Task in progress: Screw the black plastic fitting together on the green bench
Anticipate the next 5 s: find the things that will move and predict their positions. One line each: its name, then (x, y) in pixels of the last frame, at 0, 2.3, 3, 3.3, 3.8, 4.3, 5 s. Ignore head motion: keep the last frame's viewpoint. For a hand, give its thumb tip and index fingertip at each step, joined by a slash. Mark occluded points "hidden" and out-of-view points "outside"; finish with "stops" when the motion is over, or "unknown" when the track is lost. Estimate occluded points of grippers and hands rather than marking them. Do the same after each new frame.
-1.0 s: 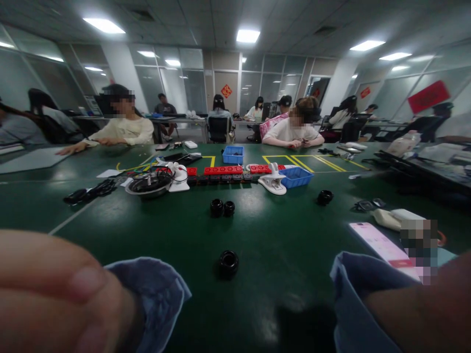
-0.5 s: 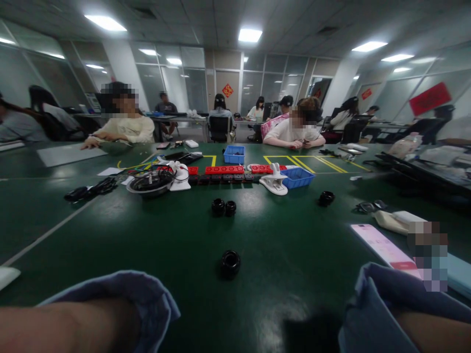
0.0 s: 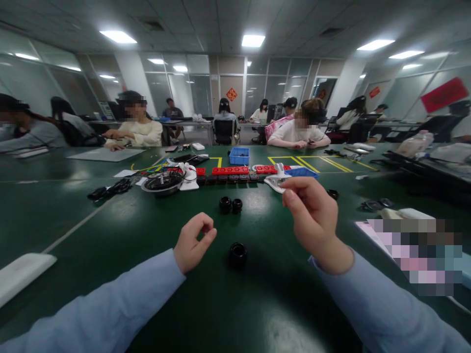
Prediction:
black plastic threaded fitting body: (238, 258) (238, 258) (232, 262) (227, 266) (235, 265) stops
black plastic hex nut: (238, 251) (238, 251) (236, 258) (232, 262) (241, 259) stops
left hand: (216, 225)/(213, 232) (234, 279)/(236, 241) (235, 272)/(231, 258) (235, 279)/(231, 261) (234, 279)/(234, 258) (238, 283)/(238, 252) (239, 278)/(233, 260)

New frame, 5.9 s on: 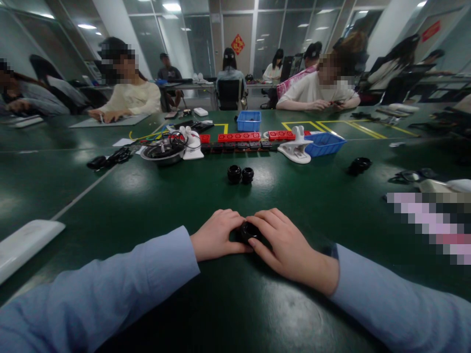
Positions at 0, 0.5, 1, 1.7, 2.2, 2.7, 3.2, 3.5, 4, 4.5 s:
left hand: (252, 249)/(246, 232) (252, 249)/(245, 232) (250, 250)/(242, 234) (245, 247)/(247, 233) (251, 255)/(249, 233) (251, 261)/(250, 235) (252, 258)/(250, 235) stops
right hand: (252, 239)/(246, 224) (251, 239)/(246, 225) (243, 251)/(237, 229) (248, 267)/(237, 254) (260, 249)/(260, 254) (265, 214)/(260, 204) (259, 240)/(251, 221) (259, 242)/(249, 223) (257, 243)/(247, 225) (257, 241)/(245, 227)

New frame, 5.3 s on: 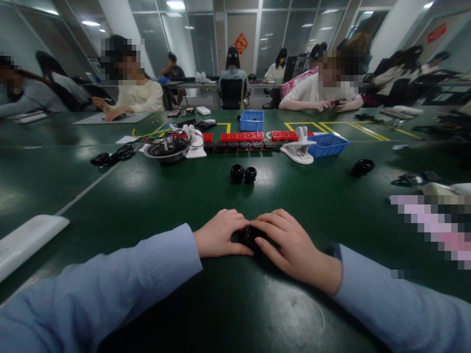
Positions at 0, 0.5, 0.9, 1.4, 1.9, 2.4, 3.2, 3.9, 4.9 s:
right hand: (258, 239)/(249, 226) (258, 238)/(249, 227) (257, 238)/(248, 226) (257, 239)/(248, 226) (258, 240)/(248, 226) (257, 239)/(248, 226) (247, 267)/(236, 244) (262, 215)/(256, 212) (265, 224)/(256, 219)

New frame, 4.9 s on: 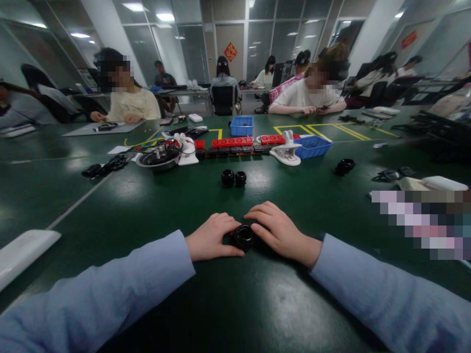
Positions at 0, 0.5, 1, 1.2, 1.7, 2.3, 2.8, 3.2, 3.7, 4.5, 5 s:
black plastic threaded fitting body: (240, 238) (238, 236) (239, 234) (234, 234) (235, 233) (236, 232) (235, 232) (235, 232) (234, 234) stops
black plastic hex nut: (246, 234) (245, 234) (246, 230) (242, 230) (242, 232) (244, 228) (240, 233) (240, 233) (240, 235) (233, 242) (236, 235)
left hand: (245, 256)/(240, 236) (244, 255)/(238, 236) (244, 252)/(238, 235) (244, 249)/(235, 236) (243, 249)/(235, 236) (244, 248)/(234, 236) (243, 249)/(238, 233) (243, 249)/(238, 234) (244, 249)/(236, 235) (241, 247)/(234, 237) (237, 244)/(232, 237)
right hand: (251, 225)/(245, 221) (255, 216)/(249, 216) (256, 210)/(248, 201) (243, 226)/(240, 211) (238, 237)/(235, 221) (239, 238)/(235, 219) (240, 234)/(237, 224) (242, 234)/(238, 223) (239, 237)/(234, 227) (231, 259)/(221, 249) (232, 264)/(237, 267)

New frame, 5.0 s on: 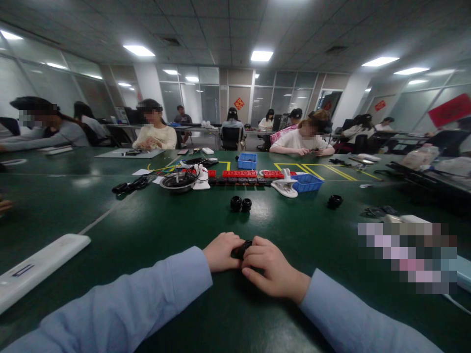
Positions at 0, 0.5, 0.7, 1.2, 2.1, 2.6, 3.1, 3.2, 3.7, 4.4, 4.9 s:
black plastic threaded fitting body: (238, 253) (239, 252) (239, 253) (242, 253) (240, 251) (246, 252) (244, 252) (244, 251) (243, 249) (241, 241) (240, 242)
black plastic hex nut: (246, 247) (247, 248) (247, 248) (249, 251) (251, 248) (263, 232) (263, 232) (263, 232) (262, 237) (257, 245) (260, 243)
left hand: (243, 263)/(239, 255) (245, 265)/(239, 256) (245, 265)/(239, 256) (248, 270)/(244, 254) (249, 267)/(239, 255) (247, 265)/(242, 254) (246, 263)/(243, 253) (246, 263)/(243, 253) (246, 260)/(243, 249) (245, 252)/(244, 234) (244, 252)/(245, 230)
right hand: (243, 269)/(245, 276) (244, 266)/(254, 276) (244, 265)/(256, 276) (261, 230)/(260, 232) (246, 260)/(243, 242) (258, 239)/(260, 219) (259, 240)/(260, 222) (259, 240)/(260, 222) (258, 241)/(261, 234) (251, 250)/(255, 244) (253, 242)/(255, 243)

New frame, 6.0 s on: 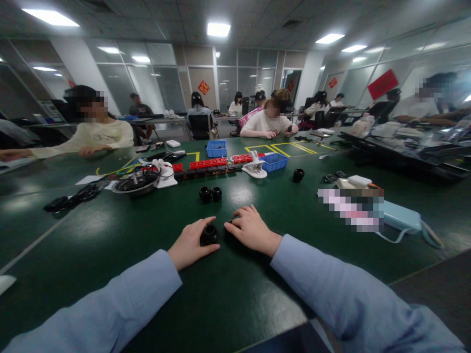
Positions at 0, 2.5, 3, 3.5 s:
black plastic threaded fitting body: (210, 234) hidden (310, 176) (307, 173)

